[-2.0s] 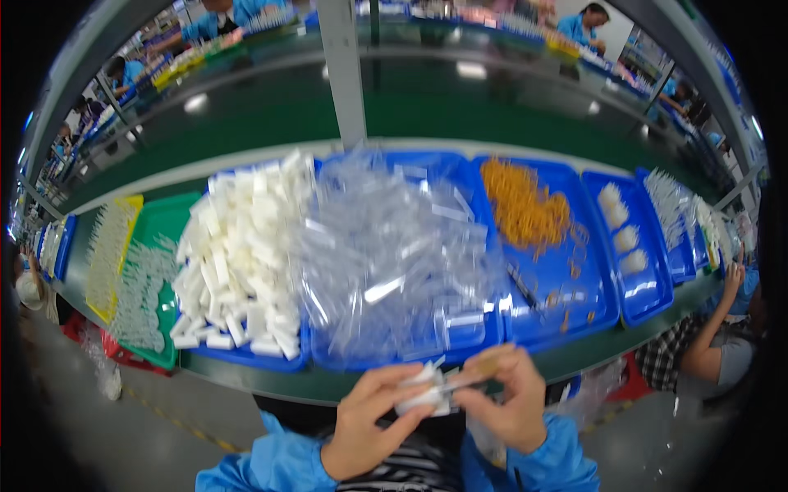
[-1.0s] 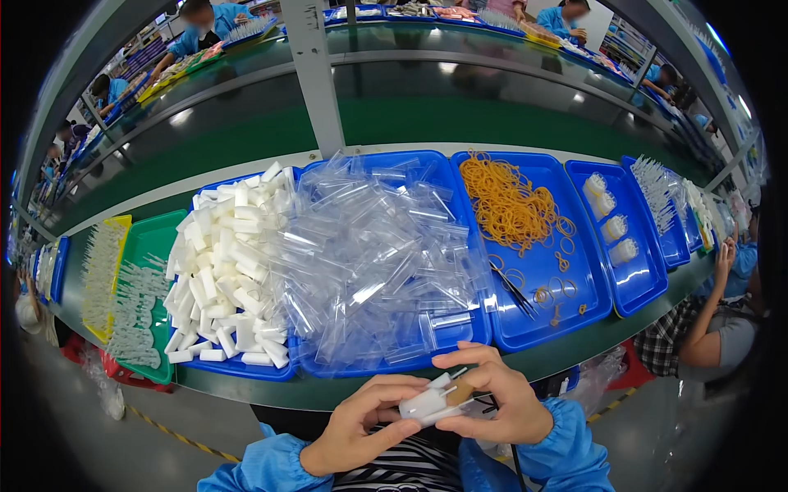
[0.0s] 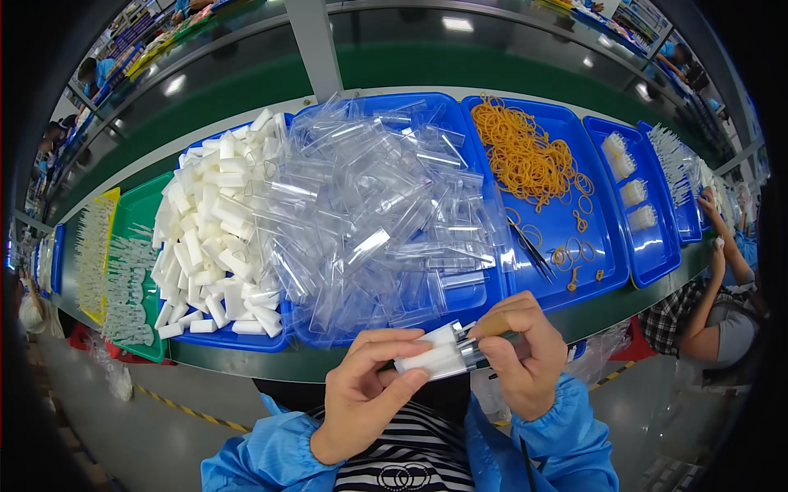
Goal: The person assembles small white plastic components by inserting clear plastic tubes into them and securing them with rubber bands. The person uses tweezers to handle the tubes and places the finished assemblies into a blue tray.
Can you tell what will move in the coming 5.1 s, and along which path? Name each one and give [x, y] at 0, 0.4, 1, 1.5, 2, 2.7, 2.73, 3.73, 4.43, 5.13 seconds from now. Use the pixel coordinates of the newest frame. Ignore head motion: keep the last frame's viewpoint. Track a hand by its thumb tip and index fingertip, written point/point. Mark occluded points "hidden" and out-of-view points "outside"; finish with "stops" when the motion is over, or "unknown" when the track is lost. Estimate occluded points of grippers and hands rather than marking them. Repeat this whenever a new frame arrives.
white plastic pronged assembly: [431, 354] [433, 356] [441, 359] [434, 353] [435, 358] [433, 361] [433, 360] [458, 357] [447, 377] [438, 368]
clear plastic tube: [480, 348] [488, 349] [524, 339] [503, 357] [493, 338] [472, 374] [469, 374] [488, 361] hidden hidden
left hand: [420, 377]/[421, 347] [430, 378]/[431, 348] [434, 375]/[439, 348] [427, 372]/[433, 342] [426, 375]/[431, 348] [434, 380]/[438, 360] [434, 379]/[438, 359] [425, 380]/[430, 347] [438, 404]/[446, 365] [426, 391]/[435, 354]
right hand: [471, 343]/[485, 328] [472, 353]/[486, 328] [510, 349]/[526, 326] [492, 370]/[506, 344] [493, 347]/[512, 325] [467, 382]/[489, 360] [465, 385]/[487, 363] [489, 367]/[507, 341] [454, 409]/[478, 392] [509, 296]/[514, 273]

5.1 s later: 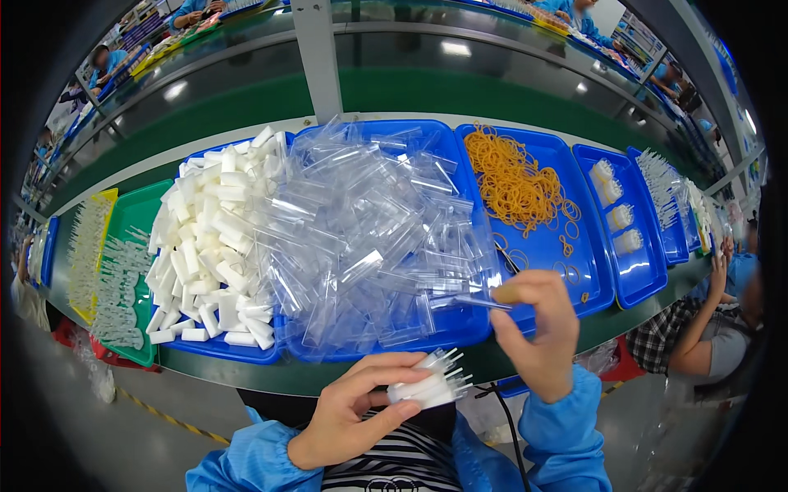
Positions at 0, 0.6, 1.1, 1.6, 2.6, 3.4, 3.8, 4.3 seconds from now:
white plastic pronged assembly: [426, 384] [430, 377] [432, 380] [432, 381] [454, 349] [450, 389] [429, 394] [431, 391]
clear plastic tube: [483, 303] [503, 347] [486, 370] [464, 390] hidden hidden hidden hidden
left hand: [414, 406]/[423, 371] [423, 402]/[429, 368] [425, 404]/[431, 371] [433, 398]/[435, 379] [455, 410]/[450, 345] [434, 395]/[445, 363] [454, 412]/[464, 388] [466, 412]/[454, 402]
right hand: [495, 317]/[501, 294] [518, 345]/[527, 329] [499, 342]/[512, 345] [465, 392]/[479, 380] [451, 389]/[497, 315] [450, 416]/[459, 351] [424, 423]/[426, 372] [504, 258]/[507, 242]

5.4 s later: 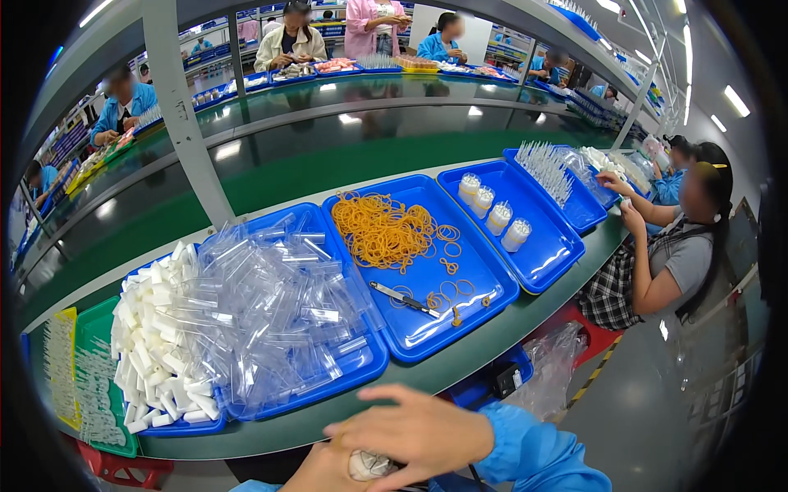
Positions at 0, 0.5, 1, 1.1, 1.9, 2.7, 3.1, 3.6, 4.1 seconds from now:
white plastic pronged assembly: [369, 465] [369, 483] [372, 450] [384, 461] [373, 455] [355, 443] [353, 446] stops
orange rubber band: hidden [401, 412] [377, 435] [377, 438] [372, 452] [351, 446] [351, 451] stops
black metal tweezers: [404, 299] [404, 299] [404, 299] [404, 299] [404, 299] [402, 293] [446, 281] [372, 406] [383, 436]
left hand: [395, 470]/[384, 449] [417, 462]/[388, 441] [395, 455]/[334, 374] [396, 461]/[348, 385] [384, 489]/[351, 426] [372, 454]/[361, 415] [378, 458]/[362, 417] [382, 465]/[366, 426] [375, 460]/[370, 431]
right hand: [370, 482]/[338, 439] [434, 402]/[393, 366] [371, 475]/[354, 431] [373, 470]/[361, 448] [389, 471]/[369, 421] [414, 296]/[406, 280] [454, 276]/[454, 262] [384, 413]/[391, 389] [381, 442]/[378, 430]

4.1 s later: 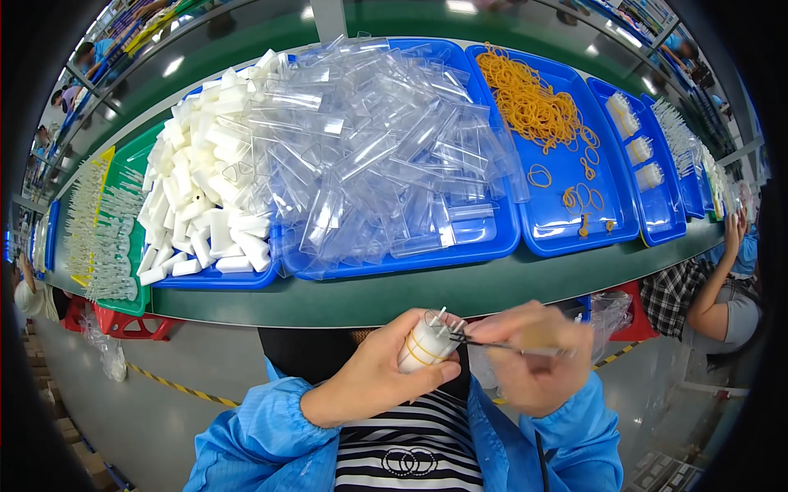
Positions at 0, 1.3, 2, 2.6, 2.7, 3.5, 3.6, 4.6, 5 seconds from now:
white plastic pronged assembly: [427, 344] [434, 351] [426, 348] [433, 334] [437, 335] [447, 349] [447, 357] [484, 310] [476, 312]
orange rubber band: [422, 351] [432, 359] [423, 355] [433, 336] [434, 338] [447, 343] [447, 349] [483, 292] [475, 291]
black metal tweezers: [517, 347] [543, 293] [590, 218] [544, 194] stops
left hand: [458, 369]/[457, 327] [456, 385]/[454, 314] [457, 374]/[454, 316] [449, 351]/[451, 292] [450, 351]/[444, 279] [438, 392]/[429, 306] [436, 391]/[434, 312] [407, 369]/[393, 331] [453, 364]/[442, 314]
right hand: [485, 350]/[496, 333] [555, 291]/[564, 261] [572, 233]/[582, 215] [457, 353]/[470, 289] [446, 372]/[460, 296] [455, 396]/[457, 304] [456, 397]/[455, 311] [477, 361]/[502, 262] [470, 343]/[493, 276]

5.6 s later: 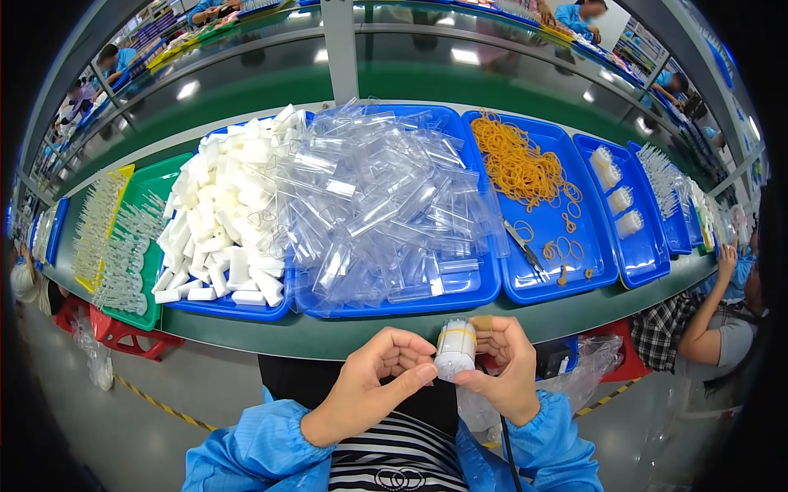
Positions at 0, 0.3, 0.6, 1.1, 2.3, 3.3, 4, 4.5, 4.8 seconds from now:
white plastic pronged assembly: [456, 349] [455, 351] [454, 353] [448, 355] [466, 348] [449, 382] [636, 253] stops
orange rubber band: [457, 331] [455, 331] [453, 332] [447, 334] [460, 331] [446, 381] hidden hidden hidden
left hand: [430, 371]/[426, 350] [434, 375]/[427, 348] [428, 375]/[421, 353] [430, 371]/[419, 368] [425, 406]/[394, 405] [433, 419]/[435, 348] [432, 397]/[408, 388] [428, 410]/[402, 403] [424, 413]/[400, 407]
right hand: [446, 378]/[475, 321] [447, 376]/[471, 323] [449, 372]/[469, 324] [444, 373]/[463, 327] [460, 367]/[477, 317] [454, 384]/[446, 337] [598, 302]/[614, 274] [426, 421]/[431, 403] [426, 422]/[429, 406]

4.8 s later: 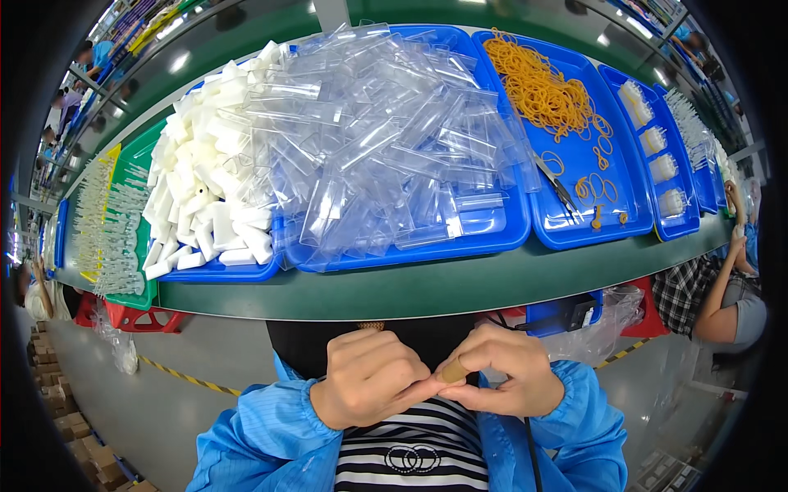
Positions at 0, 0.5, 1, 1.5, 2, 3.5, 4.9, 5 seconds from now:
translucent pronged plastic base: hidden hidden hidden hidden hidden [147, 291] [217, 285] [218, 286]
left hand: [443, 379]/[414, 374] [444, 378]/[421, 375] [442, 369]/[416, 369] [449, 369]/[415, 370] [440, 367]/[412, 368] [146, 286]/[137, 286] [236, 300]/[211, 297] [237, 301]/[212, 299]
right hand: [444, 391]/[448, 374] [446, 395]/[450, 377] [444, 384]/[446, 363] [453, 384]/[446, 346] [442, 367]/[429, 352] [414, 336]/[397, 306] [233, 226]/[207, 216] [229, 220]/[200, 211]

